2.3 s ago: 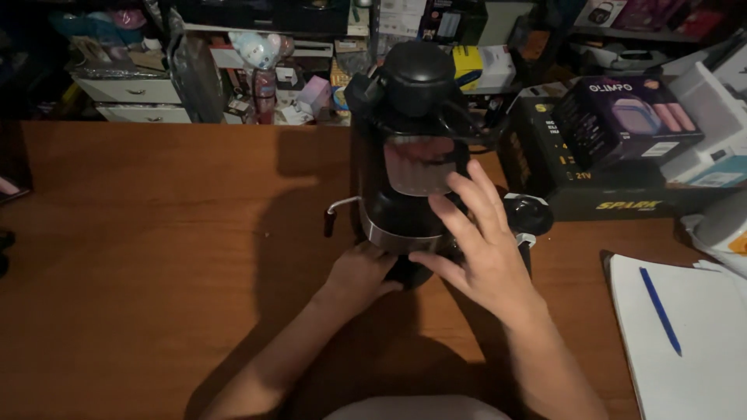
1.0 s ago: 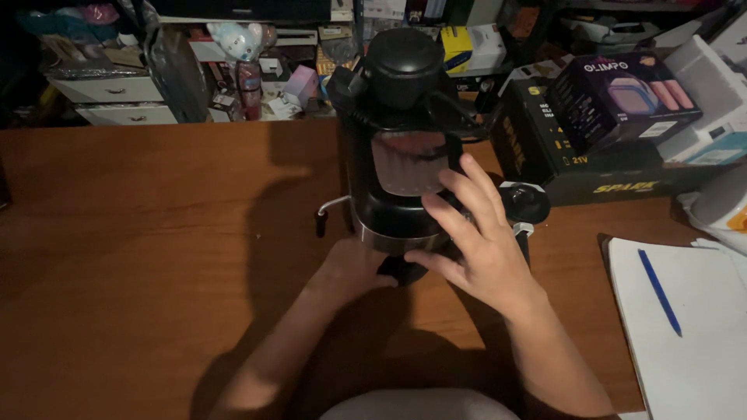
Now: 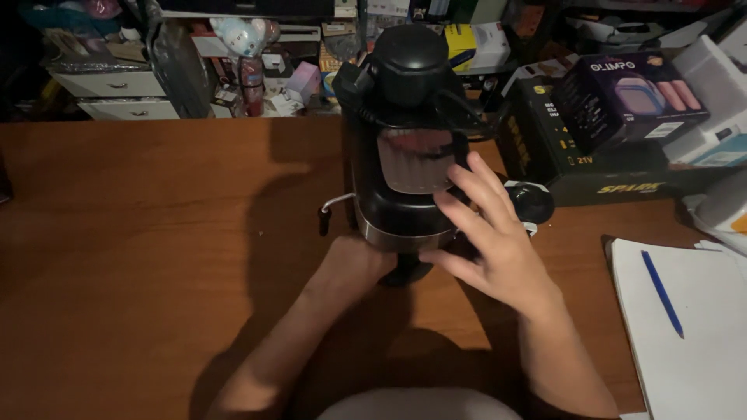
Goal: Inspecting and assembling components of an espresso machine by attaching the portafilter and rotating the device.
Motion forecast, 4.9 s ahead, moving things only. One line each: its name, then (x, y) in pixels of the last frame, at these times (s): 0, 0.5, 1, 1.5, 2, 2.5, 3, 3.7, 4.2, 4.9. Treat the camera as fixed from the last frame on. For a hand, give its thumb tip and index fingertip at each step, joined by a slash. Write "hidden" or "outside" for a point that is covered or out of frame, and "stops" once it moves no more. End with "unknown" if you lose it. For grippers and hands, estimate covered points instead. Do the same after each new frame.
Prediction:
round black drip tray: (403, 267) (409, 302) (417, 290) (405, 268) (406, 270) (405, 273) (406, 276) (408, 276) (404, 271) (403, 271)
left hand: (376, 254)/(377, 267) (401, 286)/(409, 261) (397, 319)/(413, 276) (397, 290)/(395, 267) (399, 296)/(399, 258) (402, 299)/(401, 258) (410, 301)/(414, 269) (405, 297)/(405, 272) (400, 298)/(400, 261) (399, 296)/(400, 259)
right hand: (426, 253)/(440, 197) (482, 284)/(473, 258) (470, 289)/(452, 279) (453, 249)/(471, 237) (451, 247)/(458, 235) (450, 251)/(453, 238) (426, 291)/(413, 278) (434, 272)/(436, 255) (454, 249)/(463, 236) (455, 245)/(457, 235)

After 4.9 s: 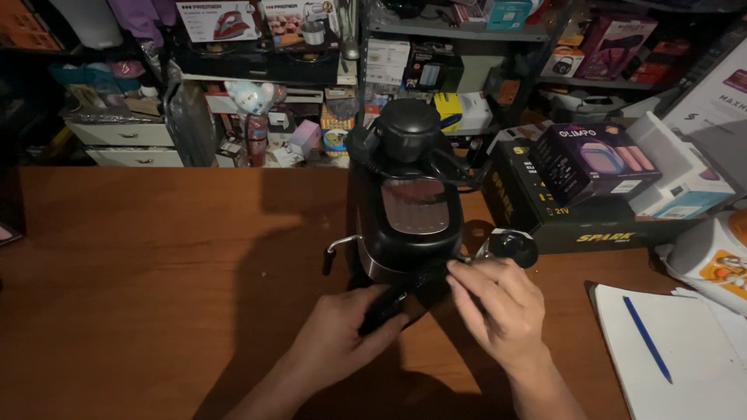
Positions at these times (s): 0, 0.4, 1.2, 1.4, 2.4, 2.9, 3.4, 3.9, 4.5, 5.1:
round black drip tray: (406, 299) (401, 308) (420, 317) (427, 313) (426, 341) (408, 339) (393, 315) (394, 310) (395, 303) (395, 302)
left hand: (402, 322)/(403, 289) (406, 330)/(409, 310) (407, 369)/(410, 272) (405, 378)/(411, 265) (403, 392)/(425, 284) (377, 357)/(404, 306) (352, 330)/(370, 321) (370, 332)/(372, 301) (371, 308)/(375, 290) (375, 310)/(378, 293)
right hand: (451, 275)/(452, 265) (406, 319)/(404, 309) (422, 359)/(431, 276) (430, 357)/(437, 271) (420, 391)/(410, 334) (455, 369)/(445, 314) (426, 331)/(415, 317) (428, 318)/(417, 308) (428, 317)/(415, 300) (424, 311)/(415, 299)

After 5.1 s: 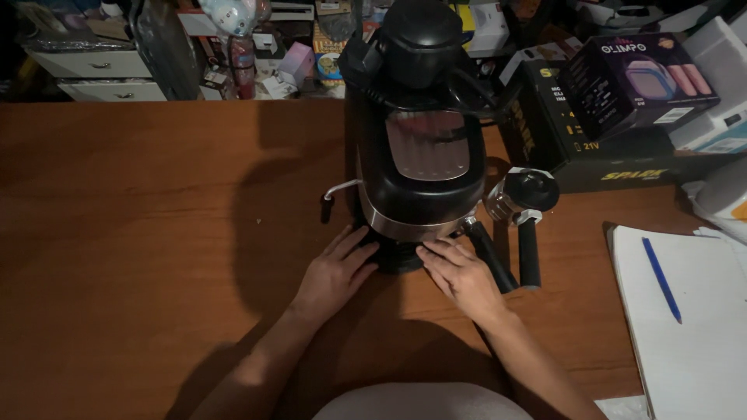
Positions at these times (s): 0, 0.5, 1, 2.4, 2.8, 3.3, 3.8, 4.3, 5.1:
steel portafilter with black handle: (479, 237) (479, 237) (479, 237) (479, 237) (479, 237) (483, 226) (466, 251) (449, 266) (444, 248)
left hand: (374, 263)/(377, 245) (371, 261)/(376, 244) (374, 263)/(371, 237) (371, 260)/(374, 238) (371, 262)/(374, 238) (371, 265)/(373, 240) (377, 266)/(374, 236) (363, 233)/(359, 214) (370, 207)/(346, 153)
right hand: (427, 263)/(418, 251) (426, 265)/(426, 249) (430, 264)/(430, 248) (487, 240)/(495, 228) (465, 257)/(474, 224) (479, 255)/(486, 222) (468, 267)/(465, 239) (457, 282)/(456, 242) (448, 254)/(444, 235)

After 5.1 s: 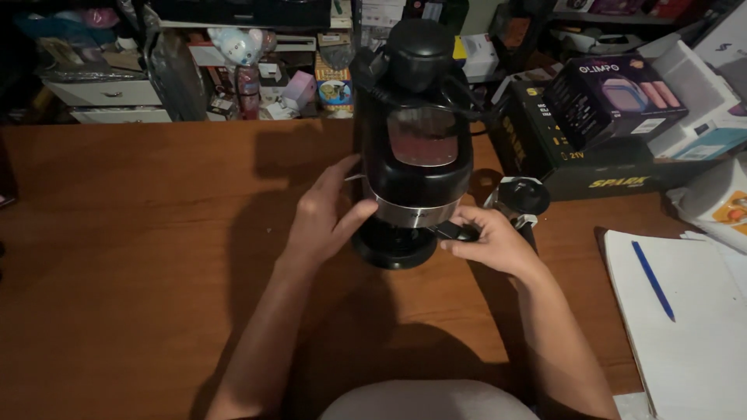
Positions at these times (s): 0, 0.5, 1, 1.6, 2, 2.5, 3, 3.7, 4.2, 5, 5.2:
steel portafilter with black handle: (446, 230) (454, 222) (452, 232) (431, 239) (431, 231) (442, 237) (466, 226) (469, 226) (469, 226) (460, 232) (455, 245)
left hand: (378, 204)/(355, 157) (392, 216)/(355, 156) (400, 254)/(373, 219) (398, 245)/(381, 221) (397, 243)/(375, 216) (411, 265)/(384, 227) (378, 199)/(384, 177) (379, 253)/(416, 140) (411, 248)/(436, 162) (366, 134)/(368, 74) (349, 169)/(377, 84)
right hand: (449, 253)/(445, 235) (444, 241)/(448, 224) (460, 254)/(456, 214) (484, 266)/(447, 227) (436, 266)/(437, 202) (423, 250)/(426, 227) (448, 237)/(452, 214) (451, 240)/(455, 221) (451, 238)/(456, 222) (441, 246)/(442, 217) (438, 264)/(439, 219)

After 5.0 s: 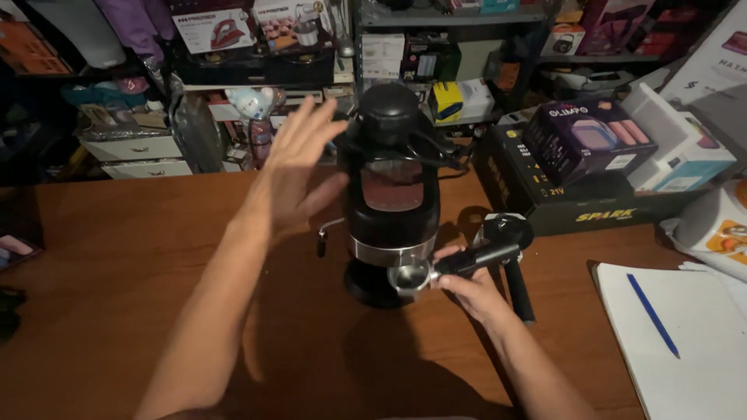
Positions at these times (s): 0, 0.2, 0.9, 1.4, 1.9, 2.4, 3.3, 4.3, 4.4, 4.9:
black espresso machine: (391, 192) (391, 192) (388, 192) (387, 223) (397, 274) (400, 275) (402, 266) (395, 264) stops
steel portafilter with black handle: (451, 266) (447, 278) (432, 280) (455, 296) (495, 269) (437, 246) (430, 214) (415, 209) (415, 208) (419, 205)
left hand: (349, 180)/(350, 129) (339, 210)/(359, 136) (355, 224)/(368, 172) (371, 244)/(363, 174) (356, 238)/(340, 155) (353, 242)/(328, 170) (356, 238)/(330, 171) stops
right hand: (435, 280)/(435, 252) (433, 298)/(433, 254) (421, 299)/(408, 284) (440, 319)/(436, 310) (497, 287)/(496, 246) (426, 255)/(436, 238) (413, 222)/(422, 222) (401, 228)/(422, 213) (402, 224)/(423, 204) (409, 215)/(422, 201)

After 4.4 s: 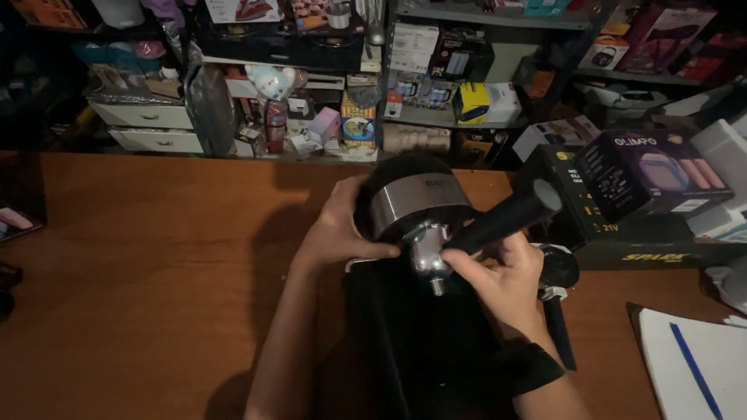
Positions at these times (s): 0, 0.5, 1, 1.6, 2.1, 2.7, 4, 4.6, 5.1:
steel portafilter with black handle: (467, 238) (471, 235) (475, 237) (475, 240) (465, 250) (460, 244) (464, 234) (444, 232) (434, 232)
left hand: (396, 259)/(372, 177) (398, 256)/(372, 176) (399, 259)/(374, 176) (403, 259)/(377, 176) (403, 264)/(379, 177) (410, 259)/(381, 182) (418, 241)/(393, 202) (414, 242)/(398, 202) (413, 244)/(396, 195)
right hand: (450, 254)/(476, 236) (458, 245)/(474, 231) (468, 239)/(474, 238) (457, 250)/(475, 243) (450, 258)/(476, 257) (437, 261)/(481, 247) (452, 283)/(446, 255) (451, 266)/(440, 243) (438, 270)/(435, 232)

